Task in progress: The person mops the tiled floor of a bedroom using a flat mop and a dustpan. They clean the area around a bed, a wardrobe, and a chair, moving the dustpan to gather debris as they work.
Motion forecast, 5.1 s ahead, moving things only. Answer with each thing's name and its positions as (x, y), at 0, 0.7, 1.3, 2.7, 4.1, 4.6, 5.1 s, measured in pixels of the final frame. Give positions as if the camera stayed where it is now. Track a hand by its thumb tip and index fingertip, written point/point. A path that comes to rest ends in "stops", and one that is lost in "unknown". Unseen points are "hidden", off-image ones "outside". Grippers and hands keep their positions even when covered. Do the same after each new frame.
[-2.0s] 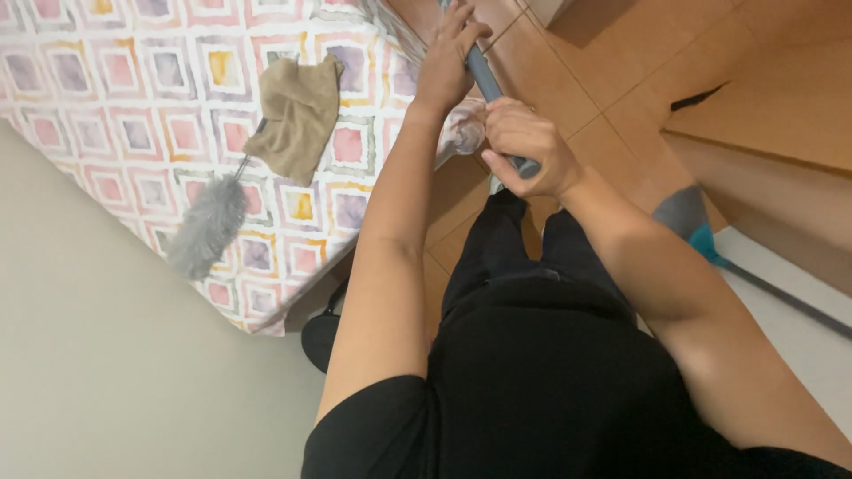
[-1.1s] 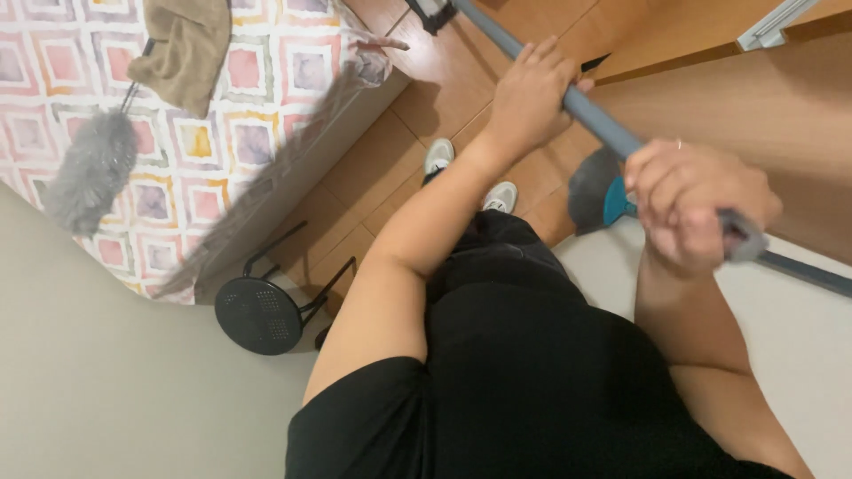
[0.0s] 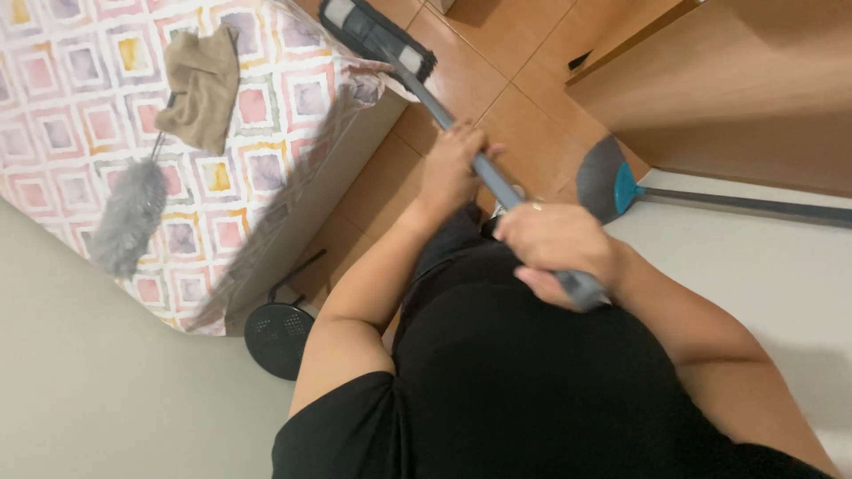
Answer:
flat mop with grey handle: (485, 170) (494, 173) (384, 2) outside (580, 69) (490, 137) (386, 131)
left hand: (502, 147)/(482, 145) (516, 145)/(493, 146) outside (637, 22)/(614, 11) (611, 74)/(608, 68) (515, 124)/(516, 113) (435, 127)/(430, 109)
right hand: (517, 261)/(534, 264) (520, 272)/(535, 279) (390, 43)/(393, 47) outside (806, 13)/(738, 53) (441, 217)/(457, 216) (263, 195)/(306, 208)

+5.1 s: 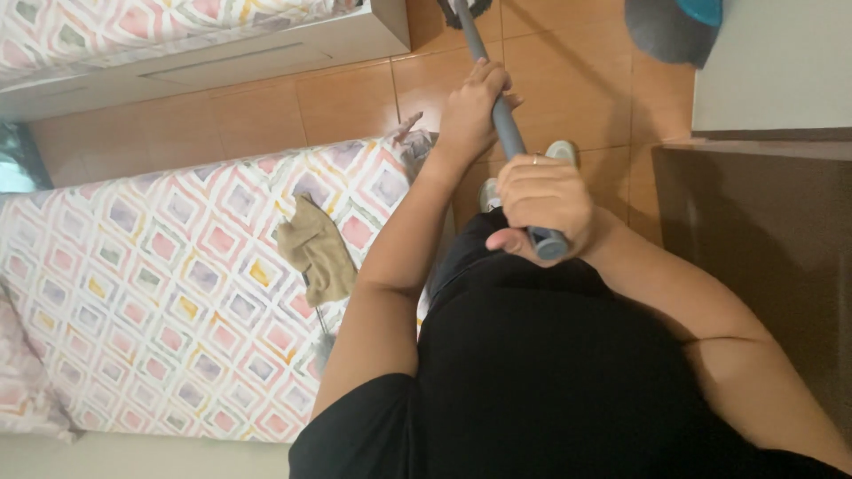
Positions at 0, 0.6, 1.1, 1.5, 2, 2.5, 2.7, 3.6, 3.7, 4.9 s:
flat mop with grey handle: (503, 122) (511, 27) outside outside outside outside outside outside outside outside
left hand: (520, 97)/(503, 88) (518, 33)/outside outside outside outside outside outside outside outside outside
right hand: (481, 245)/(521, 225) (509, 95)/(530, 109) outside outside outside outside outside outside outside outside

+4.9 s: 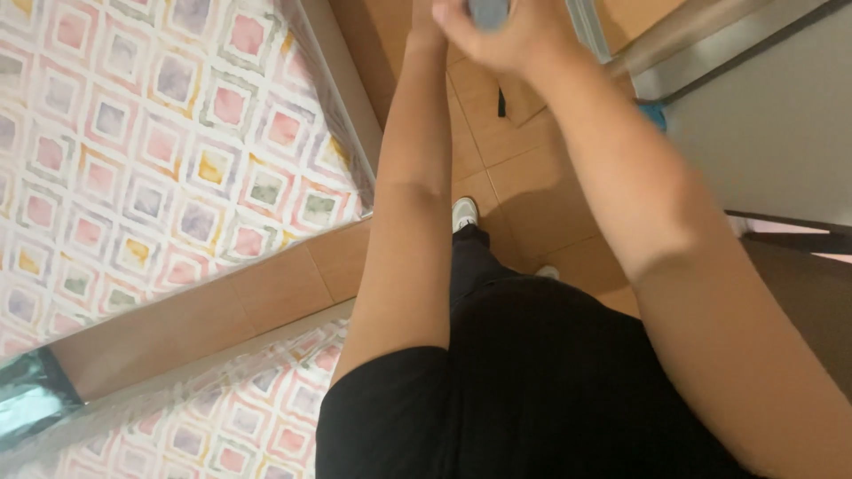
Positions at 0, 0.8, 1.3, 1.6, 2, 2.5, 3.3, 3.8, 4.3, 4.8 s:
flat mop with grey handle: (487, 11) (665, 328) (621, 316) (629, 403) (609, 477) (609, 339) (525, 135) (513, 61) (615, 153) (636, 388)
left hand: (479, 21)/(475, 11) (646, 273)/(630, 268) (604, 273)/(590, 252) (621, 340)/(602, 330) (600, 405)/(590, 400) (589, 285)/(582, 277) (526, 114)/(511, 99) (519, 33)/(501, 28) (595, 93)/(569, 105) (588, 308)/(587, 310)
right hand: (441, 16)/(459, 29) (699, 436)/(717, 442) (661, 428)/(678, 434) outside outside (638, 453)/(650, 449) (548, 203)/(547, 196) (529, 158)/(548, 141) (666, 303)/(688, 261) outside

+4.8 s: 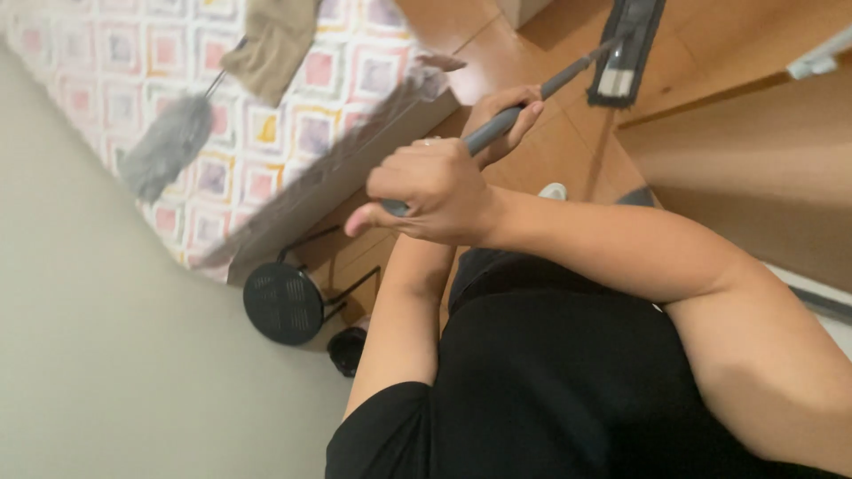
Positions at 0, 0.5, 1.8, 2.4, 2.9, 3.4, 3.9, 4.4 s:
flat mop with grey handle: (506, 121) (408, 194) (297, 417) (331, 263) (432, 181) (437, 86) (401, 122) (392, 63)
left hand: (541, 106)/(534, 112) (394, 175)/(403, 176) (253, 374)/(229, 391) (315, 243)/(334, 244) (397, 169)/(420, 166) (413, 91)/(407, 104) (402, 144)/(382, 156) (392, 106)/(374, 108)
right hand: (349, 229)/(403, 200) (277, 321)/(269, 294) outside (294, 282)/(272, 267) (491, 102)/(461, 93) outside (443, 64)/(441, 52) outside

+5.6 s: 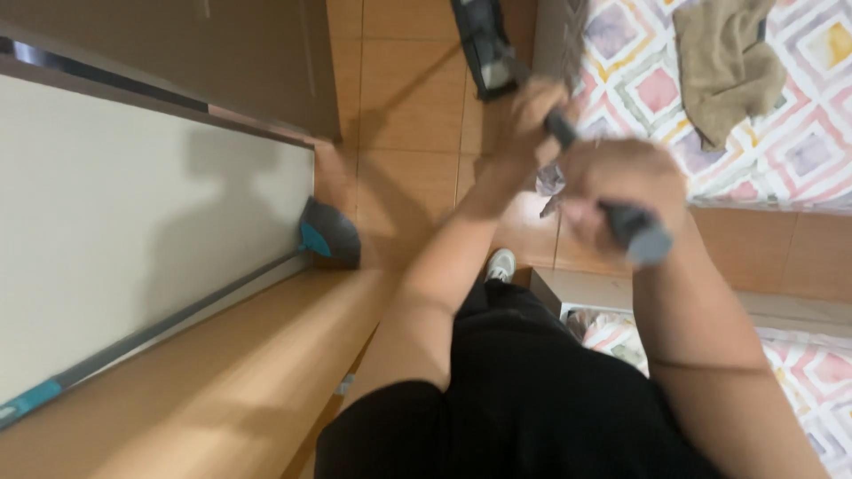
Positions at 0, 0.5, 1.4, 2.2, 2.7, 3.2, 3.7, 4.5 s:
flat mop with grey handle: (559, 128) (532, 8) outside (616, 215) (605, 303) (545, 355) (456, 428) outside
left hand: (582, 112)/(553, 124) (566, 13)/(544, 31) outside (621, 176)/(607, 179) (610, 251)/(598, 255) (556, 302)/(544, 302) (464, 360)/(453, 360) (565, 458)/(548, 451)
right hand: (558, 219)/(594, 234) (518, 14)/(543, 49) outside (669, 315)/(679, 326) (610, 405)/(630, 420) (524, 460)/(549, 469) outside outside

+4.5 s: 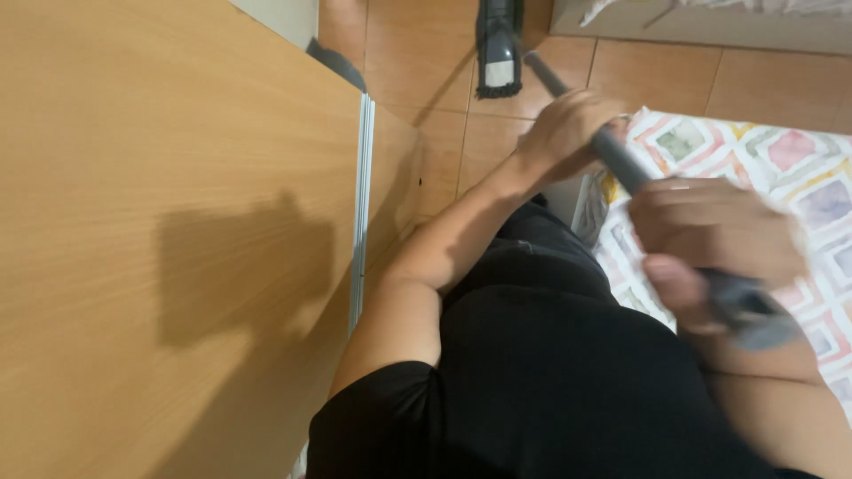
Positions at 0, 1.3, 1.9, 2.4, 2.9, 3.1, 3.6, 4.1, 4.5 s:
flat mop with grey handle: (608, 149) outside outside outside outside outside outside (473, 68) (559, 139)
left hand: (629, 129)/(604, 138) outside outside outside outside outside outside (478, 50)/(460, 56) (553, 110)/(543, 115)
right hand: (647, 247)/(660, 260) outside outside outside outside outside outside (493, 112)/(506, 134) (602, 216)/(608, 237)

